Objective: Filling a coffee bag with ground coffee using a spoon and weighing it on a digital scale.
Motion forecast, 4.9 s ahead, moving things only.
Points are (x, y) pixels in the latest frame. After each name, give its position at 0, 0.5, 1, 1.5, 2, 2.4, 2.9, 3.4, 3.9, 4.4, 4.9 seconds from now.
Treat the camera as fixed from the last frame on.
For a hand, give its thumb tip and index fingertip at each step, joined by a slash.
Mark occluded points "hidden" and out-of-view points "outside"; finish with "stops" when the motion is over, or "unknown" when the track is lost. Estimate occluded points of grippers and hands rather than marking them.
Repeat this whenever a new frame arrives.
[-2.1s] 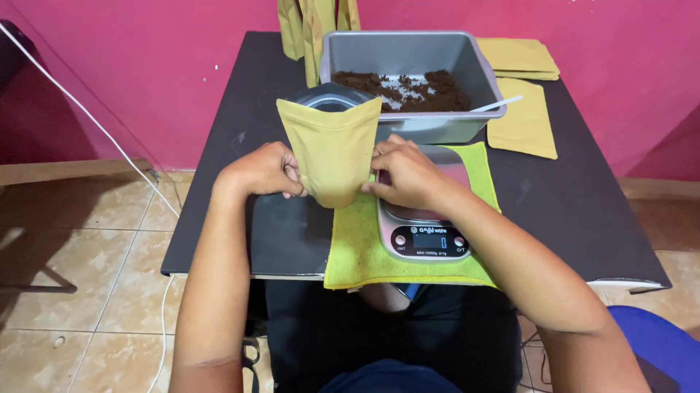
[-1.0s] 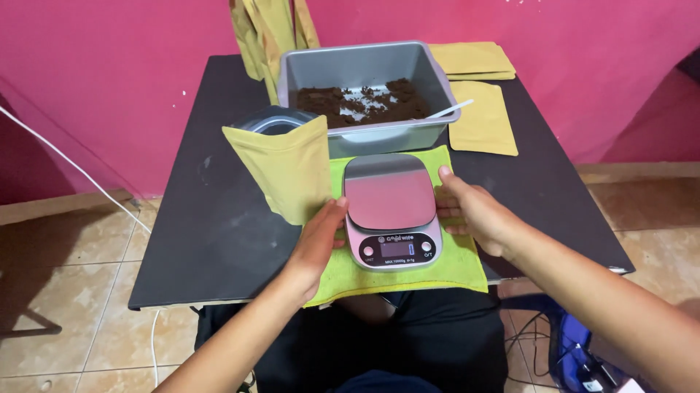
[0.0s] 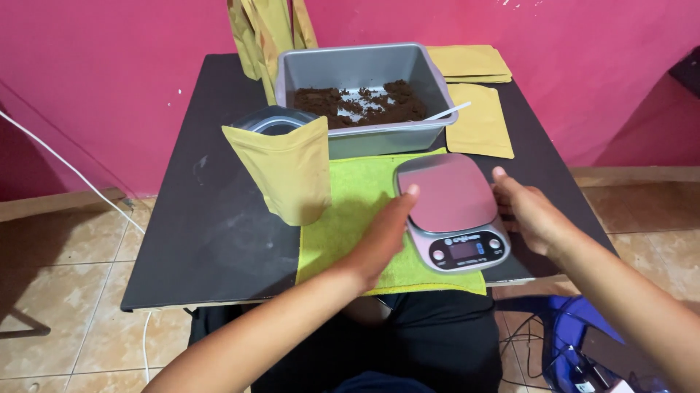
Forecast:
yellow kraft coffee pouch: (287, 169) (287, 169) (287, 169) (287, 169) (287, 169) (287, 169) (287, 169) (287, 169) (222, 201) (307, 192) (321, 183)
digital kitchen scale: (451, 210) (498, 206) (519, 209) (530, 209) (525, 207) (487, 205) (471, 209) (445, 216) stops
lime green cloth: (366, 218) (366, 218) (395, 215) (401, 226) (371, 238) (343, 239) (332, 240) (330, 247) stops
left hand: (424, 180)/(428, 197) (476, 178)/(460, 185) (464, 241)/(469, 195) (447, 259)/(421, 201) (409, 277)/(387, 214) (382, 279)/(363, 216) (368, 276)/(345, 223) (146, 205)/(130, 183) (199, 201)/(208, 188) (277, 204)/(283, 194) (289, 207)/(293, 203)
right hand: (490, 168)/(482, 191) (545, 172)/(529, 192) (559, 167)/(556, 191) (575, 162)/(573, 193) (571, 163)/(573, 191) (526, 167)/(520, 193) (508, 180)/(515, 213) (428, 193)/(437, 156) (276, 198)/(276, 191) (362, 190)/(361, 180) (367, 188)/(366, 187)

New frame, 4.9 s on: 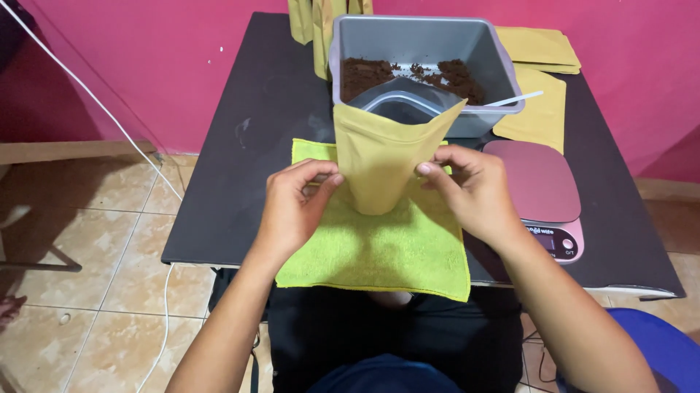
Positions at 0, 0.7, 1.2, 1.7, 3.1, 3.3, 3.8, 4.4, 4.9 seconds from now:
yellow kraft coffee pouch: (388, 155) (390, 155) (396, 172) (596, 87) (387, 101) (324, 120) (325, 159) (310, 154) (317, 149)
digital kitchen scale: (534, 199) (534, 199) (534, 199) (534, 199) (534, 199) (534, 199) (534, 199) (502, 200) (450, 201)
lime green cloth: (374, 222) (374, 222) (374, 222) (375, 202) (333, 206) (319, 210) stops
left hand: (336, 178)/(342, 174) (336, 180)/(345, 179) (365, 249)/(342, 225) (374, 235)/(378, 230) (270, 245)/(272, 239) (260, 256)/(258, 238) (284, 188)/(295, 185) (285, 187)/(284, 185) (283, 183)/(289, 178)
right hand: (421, 167)/(420, 166) (419, 174)/(420, 173) (424, 183)/(423, 187) (596, 144)/(607, 146) (415, 141)/(416, 138) (361, 155)/(361, 150) (461, 181)/(475, 142) (486, 249)/(532, 180) (427, 254)/(480, 185)

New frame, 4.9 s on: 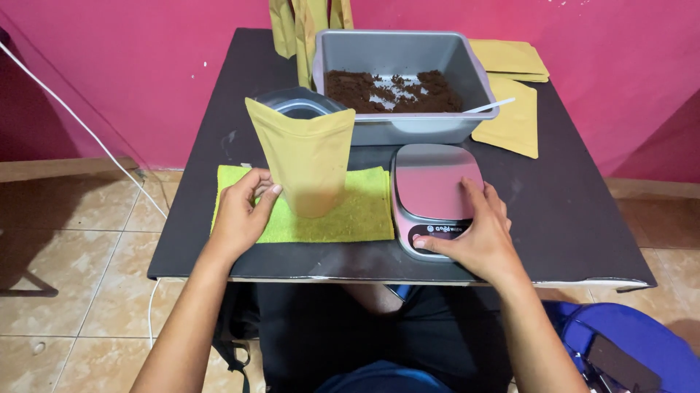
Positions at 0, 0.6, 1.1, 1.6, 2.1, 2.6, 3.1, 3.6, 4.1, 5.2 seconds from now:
yellow kraft coffee pouch: (305, 156) (320, 158) (334, 162) (328, 154) (335, 153) (337, 167) (336, 167) (337, 167) stops
left hand: (273, 189)/(278, 184) (283, 187)/(286, 181) (299, 201)/(303, 192) (296, 195)/(302, 192) (299, 196)/(304, 194) (305, 209)/(309, 203) (305, 209)/(305, 201) (319, 182)/(294, 135) (320, 138)/(313, 132) (310, 136)/(313, 139)
right hand: (417, 253)/(465, 184) (344, 182)/(341, 179) (366, 187)/(365, 188) (367, 185)/(369, 185) (369, 189)/(374, 191) (373, 203)/(378, 201) (372, 212)/(380, 201) (369, 191)/(382, 176) (376, 137)/(377, 136) (358, 141)/(359, 141)

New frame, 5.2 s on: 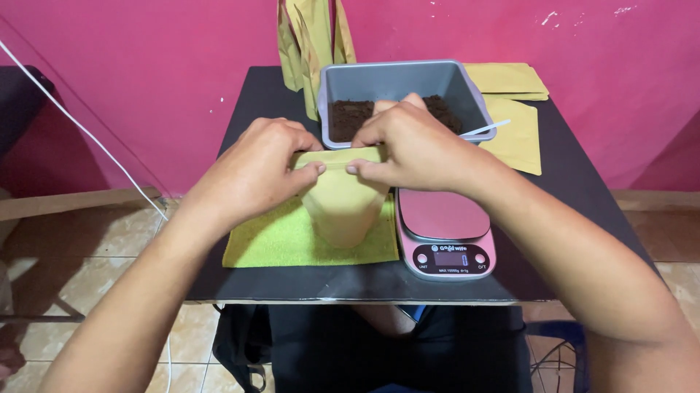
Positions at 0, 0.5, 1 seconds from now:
left hand: (313, 166)/(317, 168) (306, 172)/(308, 174) (312, 181)/(317, 174)
right hand: (357, 168)/(359, 168) (388, 171)/(389, 171) (355, 180)/(357, 183)

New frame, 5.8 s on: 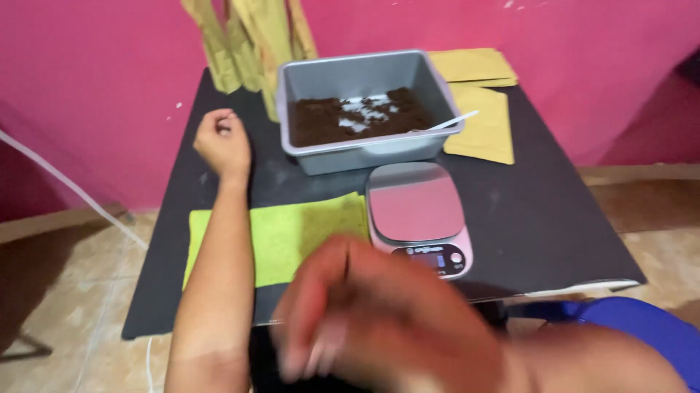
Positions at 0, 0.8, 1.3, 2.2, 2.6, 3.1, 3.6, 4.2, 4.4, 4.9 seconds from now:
yellow kraft coffee pouch: (481, 124) (486, 105) (464, 38) (293, 110) (296, 119) (294, 116) (301, 118) (244, 117) (267, 120) (312, 79)
left hand: (228, 119)/(232, 112) (242, 78)/(243, 76) (415, 165)/(406, 120) (373, 132)/(370, 85) (346, 118)/(371, 85) (324, 137)/(291, 99) (341, 135)/(295, 107) (276, 130)/(227, 25) (265, 149)/(231, 21) (393, 187)/(371, 78)
right hand: (328, 285)/(333, 283) (488, 125)/(487, 122) (470, 110)/(477, 129) (380, 123)/(376, 132) (388, 107)/(385, 116) (360, 148)/(365, 127) (366, 134)/(375, 154) (337, 224)/(338, 105) (337, 218)/(353, 106) (355, 208)/(392, 88)

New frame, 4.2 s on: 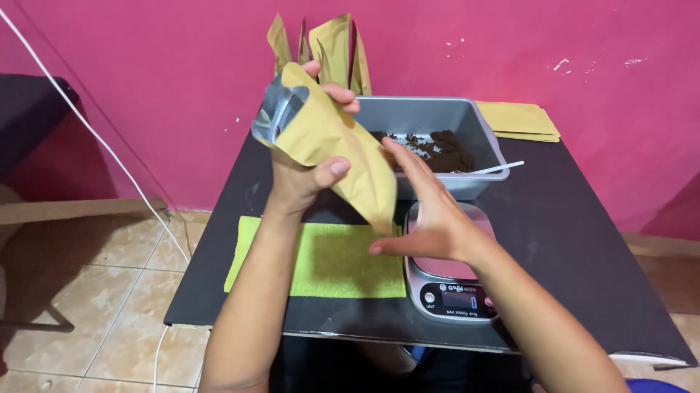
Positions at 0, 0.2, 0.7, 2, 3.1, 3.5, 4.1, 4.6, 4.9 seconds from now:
yellow kraft coffee pouch: (331, 147) (339, 151) (372, 119) (356, 123) (443, 203) (448, 209) (394, 161) (294, 140) (294, 139)
white plastic spoon: (494, 169) (494, 169) (494, 169) (494, 169) (494, 169) (494, 169) (494, 169) (469, 171) (455, 167)
left hand: (341, 159)/(313, 69) (329, 174)/(316, 66) (432, 224)/(422, 124) (419, 192)/(395, 129) (423, 217)/(434, 158) (424, 210)/(441, 162) (398, 187)/(399, 122) (320, 159)/(309, 109) (323, 155)/(300, 107)
right hand: (373, 251)/(389, 143) (373, 245)/(402, 145) (391, 238)/(439, 134) (434, 168)/(425, 173) (432, 283)/(481, 131) (414, 265)/(454, 189) (443, 213)/(450, 134) (472, 168)/(482, 156) (469, 158)/(474, 150)

